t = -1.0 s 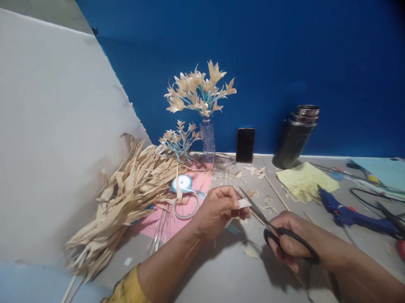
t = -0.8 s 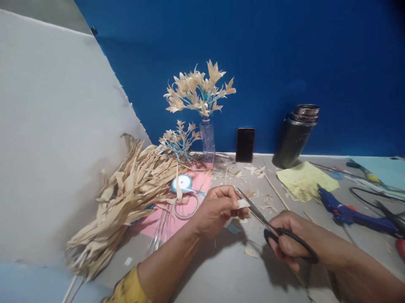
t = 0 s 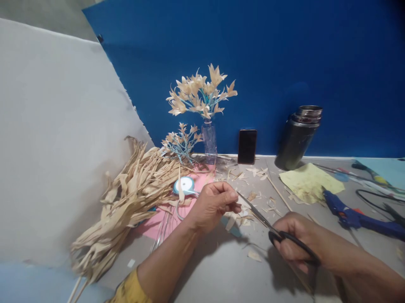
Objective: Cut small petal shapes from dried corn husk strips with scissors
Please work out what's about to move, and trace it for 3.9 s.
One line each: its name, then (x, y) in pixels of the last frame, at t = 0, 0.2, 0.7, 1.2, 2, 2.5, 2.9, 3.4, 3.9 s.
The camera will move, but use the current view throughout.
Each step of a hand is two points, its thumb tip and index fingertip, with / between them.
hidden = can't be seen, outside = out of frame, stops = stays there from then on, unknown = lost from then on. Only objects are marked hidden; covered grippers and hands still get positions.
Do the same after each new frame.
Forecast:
black-handled scissors: (270, 227) (270, 229) (276, 203) (287, 202) (259, 222) (260, 224) (263, 215) (288, 202) (260, 222)
small corn husk piece: (235, 196) (236, 197) (245, 202) (259, 208) (242, 201) (244, 206) (246, 210) (256, 213) (237, 198)
left hand: (241, 195)/(233, 200) (240, 195)/(233, 200) (246, 198)/(240, 202) (263, 212)/(257, 215) (249, 205)/(242, 209) (247, 210)/(242, 213) (249, 215)/(246, 213) (264, 220)/(255, 217) (241, 197)/(235, 202)
right hand: (275, 254)/(293, 264) (274, 257)/(295, 267) (262, 218)/(267, 224) (263, 213)/(266, 210) (248, 238)/(268, 254) (254, 242)/(273, 262) (254, 228)/(269, 244) (265, 212)/(268, 210) (250, 235)/(259, 244)

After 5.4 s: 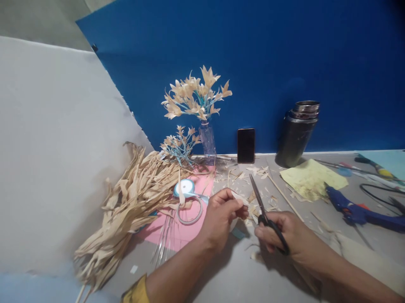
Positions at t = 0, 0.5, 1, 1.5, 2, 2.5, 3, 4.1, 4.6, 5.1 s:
black-handled scissors: (265, 216) (259, 219) (259, 218) (287, 204) (286, 205) (286, 200) (293, 198) (263, 225) stops
small corn husk piece: (240, 199) (243, 198) (243, 198) (257, 212) (257, 213) (252, 210) (263, 220) (246, 207) stops
left hand: (245, 202)/(237, 206) (246, 199)/(239, 207) (247, 201)/(241, 207) (263, 217)/(256, 221) (269, 223)/(261, 226) (259, 213)/(256, 220) (261, 219)/(256, 221) (245, 204)/(241, 206) stops
right hand: (249, 233)/(268, 243) (246, 229)/(260, 243) (247, 230)/(264, 246) (261, 217)/(266, 212) (260, 227)/(267, 219) (264, 216)/(267, 213) (278, 220)/(277, 220) (261, 243)/(270, 258) (259, 246)/(279, 261) (258, 244)/(273, 263)

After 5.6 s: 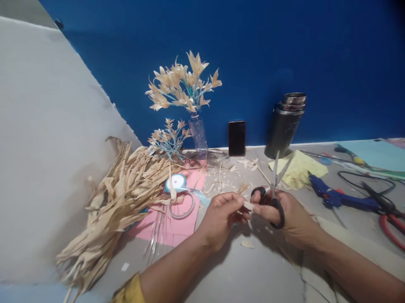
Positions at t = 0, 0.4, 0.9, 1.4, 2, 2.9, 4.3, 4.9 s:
black-handled scissors: (273, 191) (272, 191) (267, 194) (255, 210) (268, 184) (260, 190) (248, 220) (251, 211)
small corn husk piece: (248, 205) (247, 203) (245, 200) (250, 160) hidden hidden hidden hidden
left hand: (247, 200)/(245, 208) (253, 207)/(246, 210) (246, 201)/(240, 206) (251, 155)/(249, 159) (225, 205)/(223, 208) (225, 213)/(223, 218) (244, 230)/(240, 240) (238, 222)/(237, 236)
right hand: (251, 205)/(255, 203) (250, 206)/(255, 202) (248, 211)/(252, 203) (247, 219)/(248, 214) (253, 193)/(260, 199) (249, 205)/(256, 208) (252, 225)/(251, 225) (247, 221)/(248, 220)

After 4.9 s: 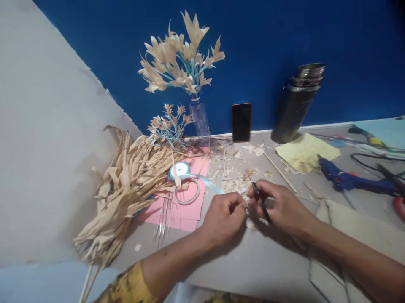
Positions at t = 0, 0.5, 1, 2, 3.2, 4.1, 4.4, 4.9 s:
black-handled scissors: (258, 195) (264, 191) (258, 203) (270, 177) (258, 188) (270, 187) (265, 189) (279, 177)
left hand: (244, 207)/(244, 219) (232, 199)/(235, 203) (246, 209)/(245, 222) (239, 199)/(239, 212) (244, 199)/(244, 213) (253, 200)/(248, 205) (256, 205)/(246, 208) (244, 204)/(240, 203)
right hand: (254, 205)/(254, 204) (261, 202)/(264, 203) (256, 209)/(255, 209) (259, 191)/(257, 185) (256, 196)/(256, 191) (256, 201)/(255, 192) (252, 206)/(252, 197) (257, 200)/(262, 194)

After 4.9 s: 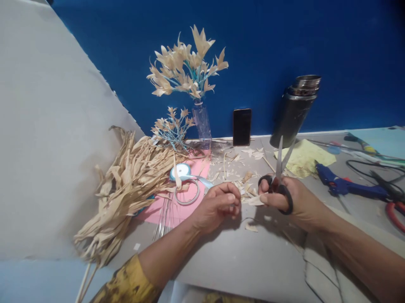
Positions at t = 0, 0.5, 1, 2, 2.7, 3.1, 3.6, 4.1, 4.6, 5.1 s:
black-handled scissors: (277, 179) (274, 176) (275, 176) (250, 196) (257, 191) (259, 197) (256, 205) (256, 205) (259, 204) (257, 202)
small corn husk piece: (254, 200) (249, 188) (254, 180) (238, 173) (241, 176) (239, 182) (232, 182) (231, 182) (229, 178) (227, 177)
left hand: (244, 204)/(240, 204) (247, 193)/(245, 198) (257, 185)/(249, 189) (241, 176)/(237, 184) (241, 180)/(236, 183) (236, 180)/(231, 182) (232, 181)/(226, 182) (232, 181)/(226, 182) (233, 178)/(225, 181) (233, 176)/(225, 182)
right hand: (256, 201)/(261, 195) (254, 190)/(257, 185) (259, 183)/(259, 190) (238, 206)/(253, 220) (248, 194)/(256, 216) (259, 209)/(256, 223) (253, 226)/(269, 236) (253, 227)/(272, 236) (261, 225)/(281, 233) (251, 220)/(276, 229)

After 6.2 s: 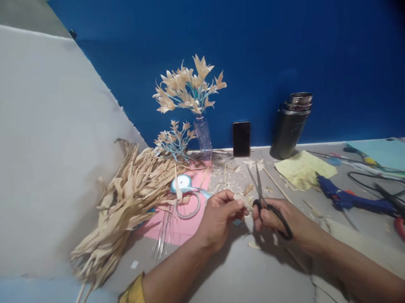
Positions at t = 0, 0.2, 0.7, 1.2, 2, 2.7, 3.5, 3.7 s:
black-handled scissors: (262, 202) (256, 214) (256, 219) (253, 216) (252, 218) (254, 221) (256, 214) (265, 201)
small corn husk piece: (244, 204) (236, 198) (234, 197) (236, 197) (236, 199) (237, 200) (237, 203) (242, 208)
left hand: (246, 202)/(238, 206) (240, 197)/(231, 203) (237, 197)/(230, 203) (238, 196)/(231, 203) (242, 202)/(235, 207) (242, 205)/(236, 208) (241, 205)/(236, 204) (245, 207)/(240, 211)
right hand: (252, 214)/(257, 224) (254, 223)/(262, 244) (249, 235)/(272, 252) (246, 227)/(273, 250) (243, 232)/(259, 242) (245, 237)/(268, 253) (247, 223)/(262, 243) (250, 216)/(255, 218)

